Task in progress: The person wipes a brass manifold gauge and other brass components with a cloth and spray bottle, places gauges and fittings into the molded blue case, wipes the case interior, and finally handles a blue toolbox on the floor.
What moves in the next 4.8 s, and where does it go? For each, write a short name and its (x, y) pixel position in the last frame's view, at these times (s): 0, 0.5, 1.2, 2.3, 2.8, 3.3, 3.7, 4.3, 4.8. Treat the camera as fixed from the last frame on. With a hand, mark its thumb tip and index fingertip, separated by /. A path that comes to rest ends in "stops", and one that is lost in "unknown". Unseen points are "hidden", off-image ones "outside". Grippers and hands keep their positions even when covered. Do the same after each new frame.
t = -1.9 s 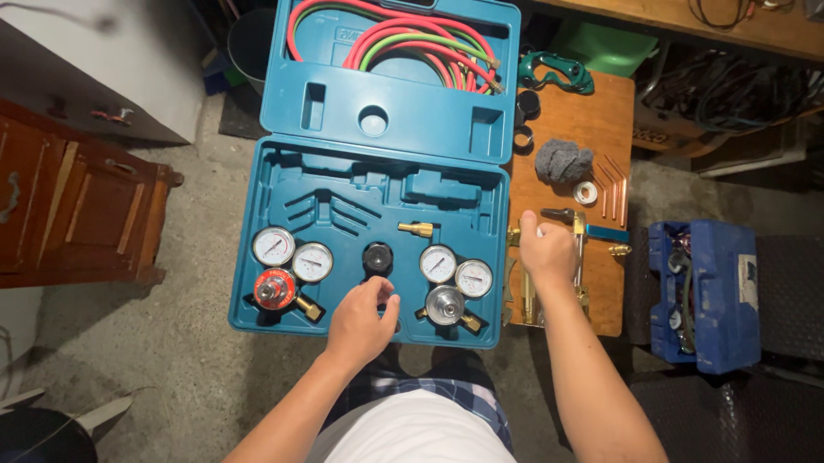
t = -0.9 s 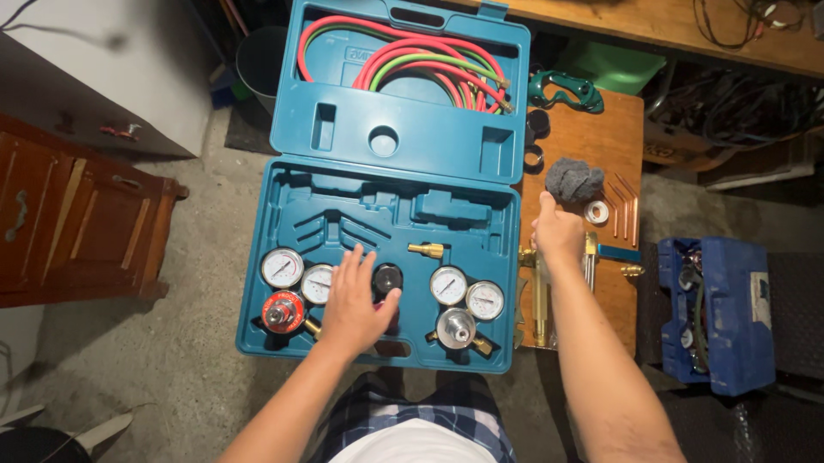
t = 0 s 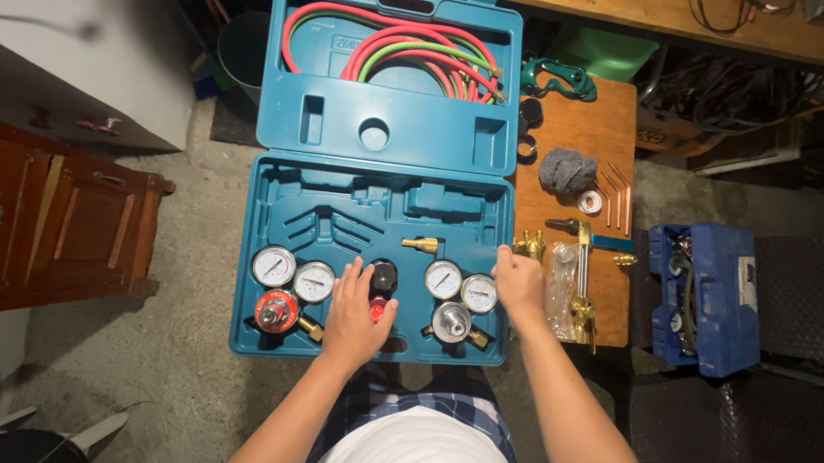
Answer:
small clear spray bottle: (512, 283) (496, 294) hidden hidden hidden hidden hidden hidden hidden
left hand: (394, 304)/(368, 266) (388, 308)/(362, 272) (384, 310)/(359, 273) (366, 307)/(336, 273) (368, 306)/(333, 276) (323, 279)/(286, 254) (250, 269)/(225, 247) (240, 266)/(233, 248) (238, 264)/(232, 246)
right hand: (501, 245)/(495, 273) (478, 231)/(476, 264) (451, 215)/(454, 242) (381, 219)/(395, 246) (385, 199)/(396, 228) (368, 207)/(382, 232) (333, 216)/(350, 244) (326, 213)/(344, 248) (353, 250)/(363, 284)

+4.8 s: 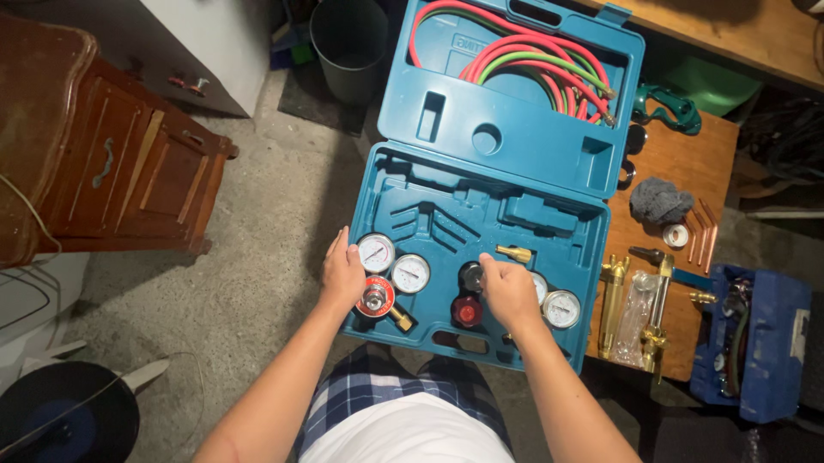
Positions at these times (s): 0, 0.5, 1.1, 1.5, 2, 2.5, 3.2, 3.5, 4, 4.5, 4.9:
small clear spray bottle: hidden hidden hidden hidden hidden hidden hidden hidden (524, 240) (565, 255) (604, 256)
left hand: (352, 247)/(344, 228) (352, 247)/(345, 229) (350, 246)/(343, 227) (350, 244)/(343, 229) (343, 235)/(342, 224) (349, 214)/(347, 203) (355, 201)/(352, 191) (363, 198)/(356, 186) (409, 180)/(393, 156) (459, 194)/(444, 168) (497, 199)/(479, 172)
right hand: (485, 256)/(486, 289) (452, 207)/(450, 236) (443, 197)/(442, 224) (417, 195)/(418, 229) (390, 203)/(397, 232) (410, 161)/(410, 185) (453, 140)/(451, 167) (485, 150)/(473, 182) (540, 170)/(519, 202) (589, 187)/(566, 213) (630, 191)/(606, 215)

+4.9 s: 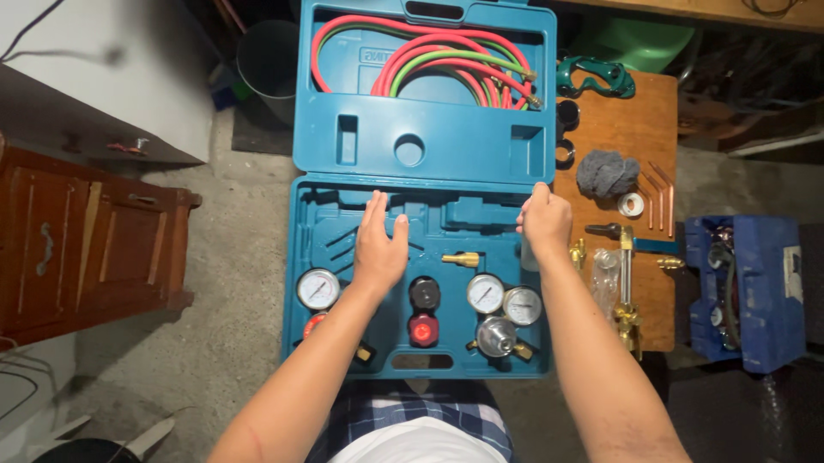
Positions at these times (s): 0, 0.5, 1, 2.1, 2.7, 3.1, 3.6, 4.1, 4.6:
small clear spray bottle: (529, 252) (601, 250) (581, 261) (537, 291) hidden hidden hidden hidden hidden
left hand: (402, 219)/(383, 193) (451, 217)/(430, 195) (443, 226)/(420, 207) (429, 287)/(406, 257) (363, 271)/(341, 246) (308, 267)/(280, 241) (293, 269)/(265, 246) stops
right hand: (541, 182)/(524, 210) (595, 181)/(576, 212) (555, 196)/(545, 225) (532, 217)/(528, 237) (434, 194)/(435, 223) (378, 191)/(385, 218) (364, 193)/(370, 215) (326, 189)/(336, 216) (316, 216)/(331, 246)

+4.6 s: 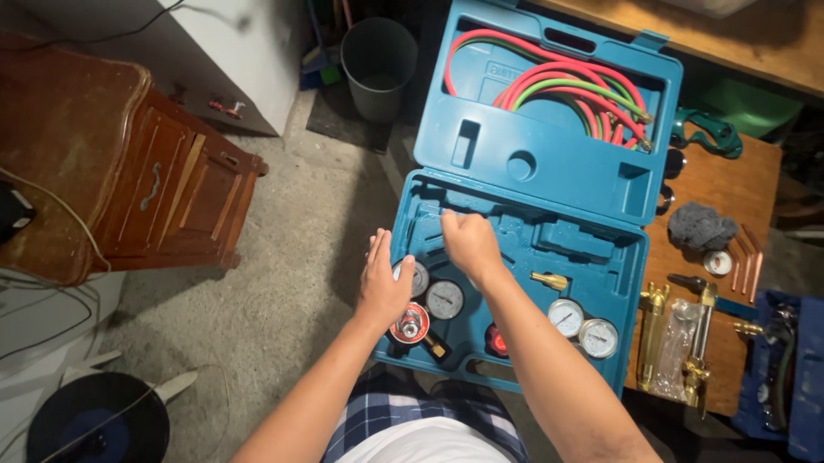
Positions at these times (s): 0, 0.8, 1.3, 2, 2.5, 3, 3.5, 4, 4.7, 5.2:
small clear spray bottle: hidden (642, 282) (679, 285) (722, 258) (694, 251) stops
gray cloth: (702, 228) (702, 228) (702, 228) (702, 228) (679, 224) (795, 238) (717, 337) (614, 304) (596, 307) (591, 288)
left hand: (410, 259)/(385, 230) (650, 313)/(632, 266) (678, 311)/(656, 267) (709, 327)/(684, 290) (692, 328)/(665, 295) (806, 362)/(783, 327) outside/(819, 358) (676, 349)/(652, 308) (644, 342)/(625, 299) (641, 343)/(615, 302)
right hand: (448, 211)/(450, 243) (733, 237)/(652, 258) (685, 296)/(691, 269) (717, 266)/(724, 240) (729, 265)/(746, 238) outside outside (671, 346)/(681, 319) (651, 371)/(666, 336) (667, 305)/(670, 302)

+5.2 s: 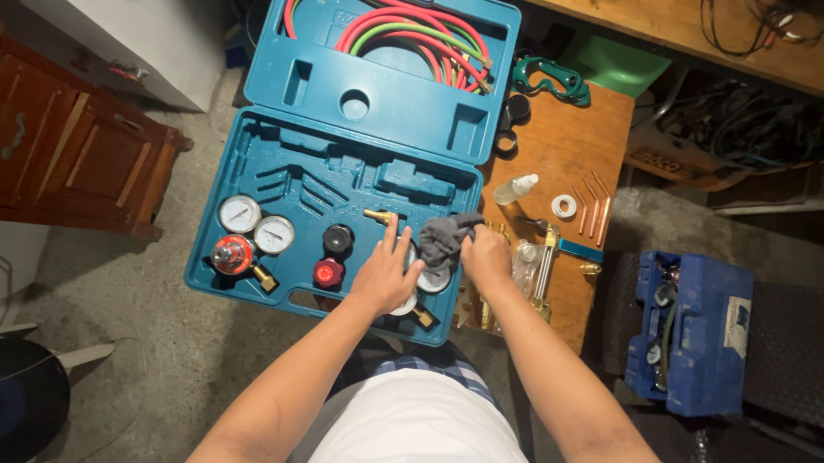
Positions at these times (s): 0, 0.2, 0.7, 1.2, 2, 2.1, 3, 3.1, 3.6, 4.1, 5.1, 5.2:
gray cloth: (445, 239) (443, 239) (445, 233) (451, 188) (410, 155) (402, 148) (301, 115) (289, 113) (237, 97) (208, 93) (208, 162) (216, 169)
left hand: (419, 265)/(405, 230) (420, 270)/(405, 228) (409, 275)/(405, 228) (408, 273)/(402, 227) (404, 252)/(394, 217) (387, 231)/(383, 202) (231, 162)/(208, 145) (228, 160)/(209, 144) (211, 155)/(212, 148) (178, 152)/(194, 151) (183, 177)/(194, 170) (193, 184)/(197, 172)
right hand: (466, 237)/(474, 235) (459, 254)/(473, 220) (457, 246)/(474, 222) (465, 201)/(475, 171) (419, 173)/(422, 154) (406, 165)/(410, 150) (314, 151)/(308, 128) (303, 147)/(297, 124) (255, 132)/(245, 113) (229, 129)/(217, 109) (211, 204)/(180, 193) (209, 198)/(181, 180)

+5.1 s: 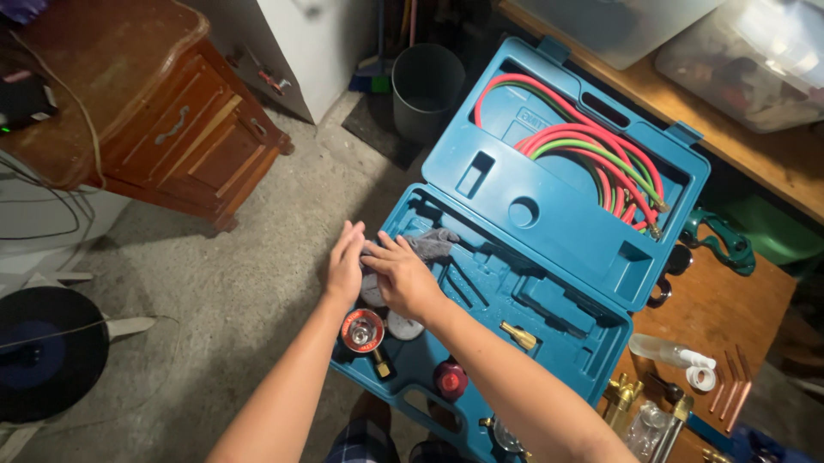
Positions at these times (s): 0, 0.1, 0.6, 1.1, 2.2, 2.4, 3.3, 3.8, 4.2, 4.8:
gray cloth: (415, 251) (415, 255) (466, 282) (433, 262) (405, 222) (404, 222) (408, 216) (415, 218) (420, 204) (422, 205)
left hand: (359, 235)/(363, 223) (370, 248)/(371, 231) (430, 267)/(412, 279) (398, 253)/(374, 247) (385, 246)/(370, 240) (386, 248)/(371, 239) (395, 258)/(394, 242) (394, 247)/(395, 241) (392, 250)/(398, 237) (394, 251)/(400, 232)
right hand: (385, 279)/(361, 259) (391, 276)/(372, 251) (519, 256)/(504, 250) (467, 234)/(493, 201) (406, 246)/(411, 224) (407, 241)/(409, 233) (414, 233)/(406, 209) (414, 230)/(413, 227) (409, 222)/(413, 218) (409, 240)/(414, 211)

